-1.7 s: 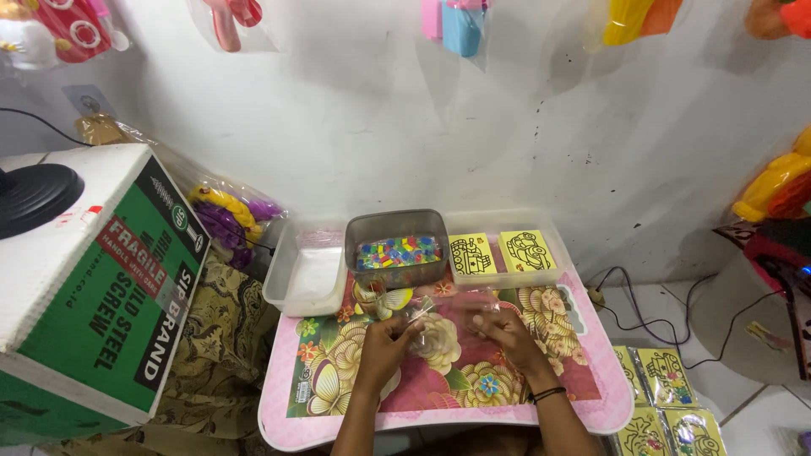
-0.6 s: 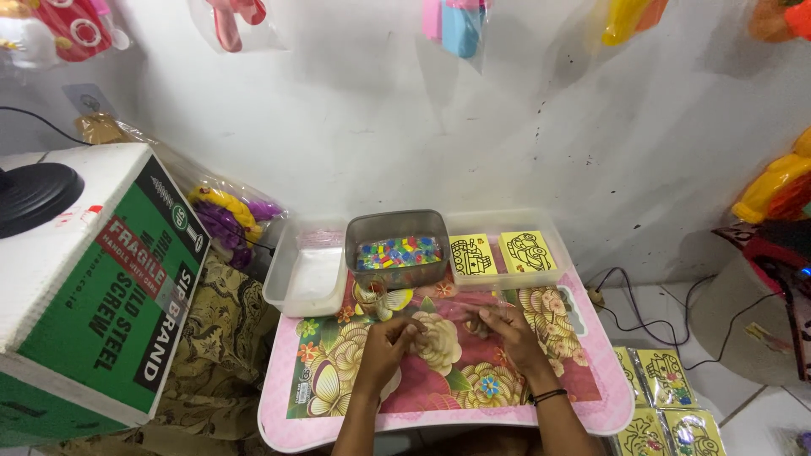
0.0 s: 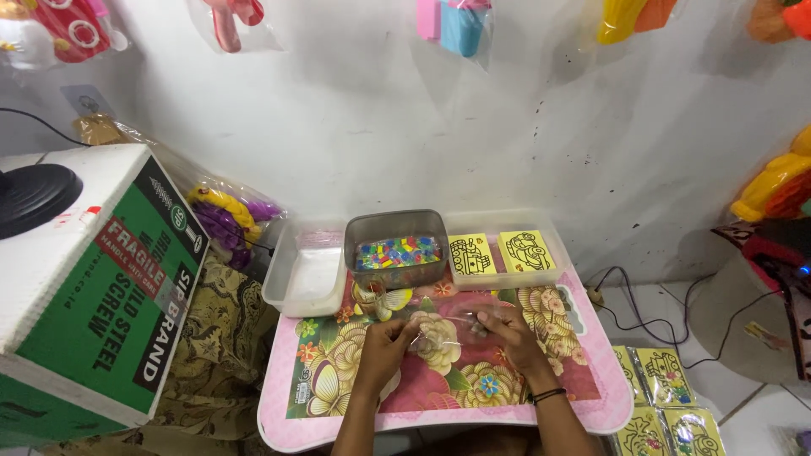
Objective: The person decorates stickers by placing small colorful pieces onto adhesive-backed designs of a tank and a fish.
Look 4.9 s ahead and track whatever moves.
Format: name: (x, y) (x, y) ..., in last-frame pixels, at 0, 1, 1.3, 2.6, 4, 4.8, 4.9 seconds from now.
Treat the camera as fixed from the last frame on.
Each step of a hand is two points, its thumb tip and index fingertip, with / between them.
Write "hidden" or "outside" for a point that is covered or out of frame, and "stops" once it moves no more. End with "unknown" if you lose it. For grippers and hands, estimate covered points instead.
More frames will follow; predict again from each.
clear plastic sleeve: (442, 324) (441, 316) (441, 311) (442, 308) (438, 304) stops
yellow tank design card: (471, 255) (471, 255) (471, 255) (471, 255) (480, 223) (515, 292) (515, 292)
left hand: (416, 323)/(420, 339) (409, 316)/(414, 334) (411, 316)/(417, 334) (406, 313)/(414, 333) stops
right hand: (481, 316)/(464, 312) (482, 313)/(475, 319) (484, 313)/(473, 317) (511, 291)/(495, 297) (489, 239)/(495, 227) (533, 295)/(544, 277) (534, 295)/(550, 276)

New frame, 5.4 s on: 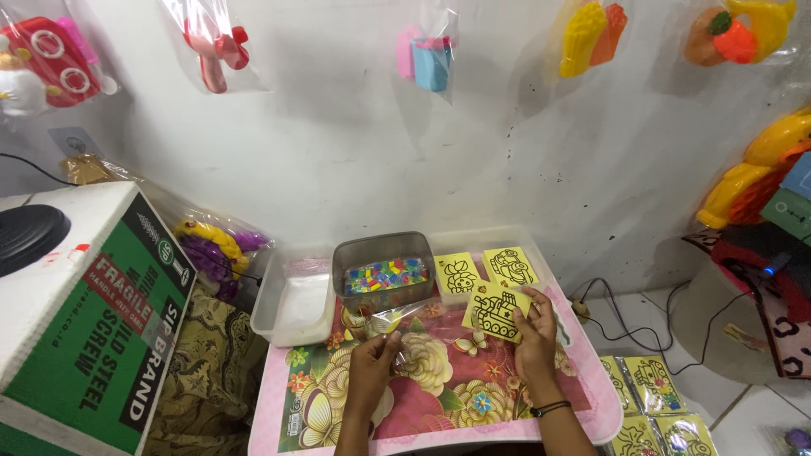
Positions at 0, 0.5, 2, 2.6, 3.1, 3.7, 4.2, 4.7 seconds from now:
clear plastic sleeve: (422, 324) (424, 324) (436, 332) (438, 336) (436, 335) (434, 336) stops
yellow tank design card: (497, 312) (493, 314) (474, 325) (469, 331) (456, 333) (447, 334) (437, 342) (431, 345)
left hand: (396, 335)/(403, 352) (399, 335)/(405, 349) (409, 340)/(413, 350) stops
right hand: (515, 310)/(524, 289) (522, 309)/(519, 290) (485, 323)/(500, 288) (480, 331)/(488, 304) (480, 330)/(486, 303) (482, 331)/(488, 299) (477, 335)/(479, 303) (475, 338)/(476, 300)

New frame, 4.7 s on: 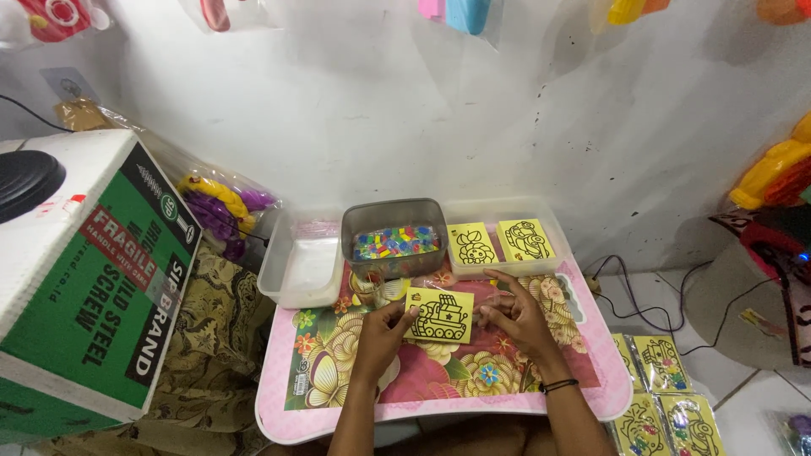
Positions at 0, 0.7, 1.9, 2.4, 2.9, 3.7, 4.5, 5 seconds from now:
left hand: (417, 310)/(418, 318) (419, 311)/(423, 311) (410, 310)/(416, 302) stops
right hand: (483, 311)/(486, 272) (479, 319)/(473, 285) (492, 302)/(496, 269) (491, 301)/(496, 270) (493, 300)/(498, 271) (482, 316)/(486, 267) (483, 316)/(481, 274) (489, 306)/(494, 269)

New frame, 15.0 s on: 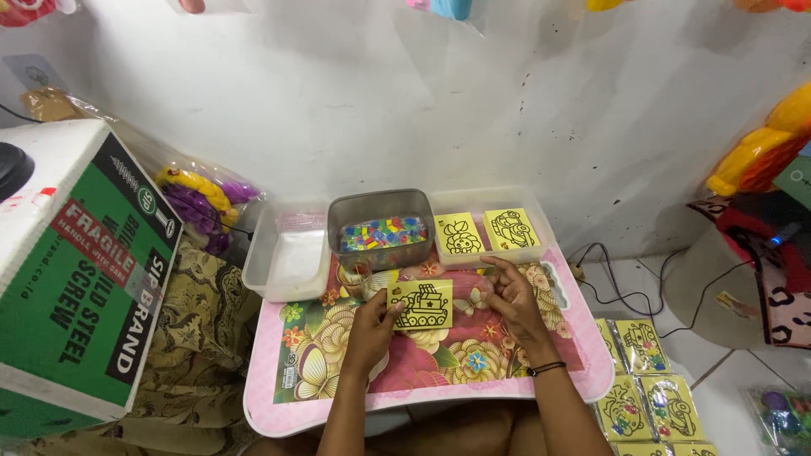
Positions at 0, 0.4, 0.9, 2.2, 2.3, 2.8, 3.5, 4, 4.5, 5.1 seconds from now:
small packet of colorful pieces: hidden hidden hidden hidden hidden hidden (398, 210) (495, 281) (466, 295) (434, 291)
right hand: (480, 296)/(482, 259) (481, 294)/(485, 259) (480, 293)/(485, 258) (507, 275)/(515, 248) (502, 264)/(512, 238) (401, 226)/(387, 223) (410, 217)/(405, 214) (509, 283)/(505, 270) (477, 296)/(475, 276) (458, 284)/(454, 275)

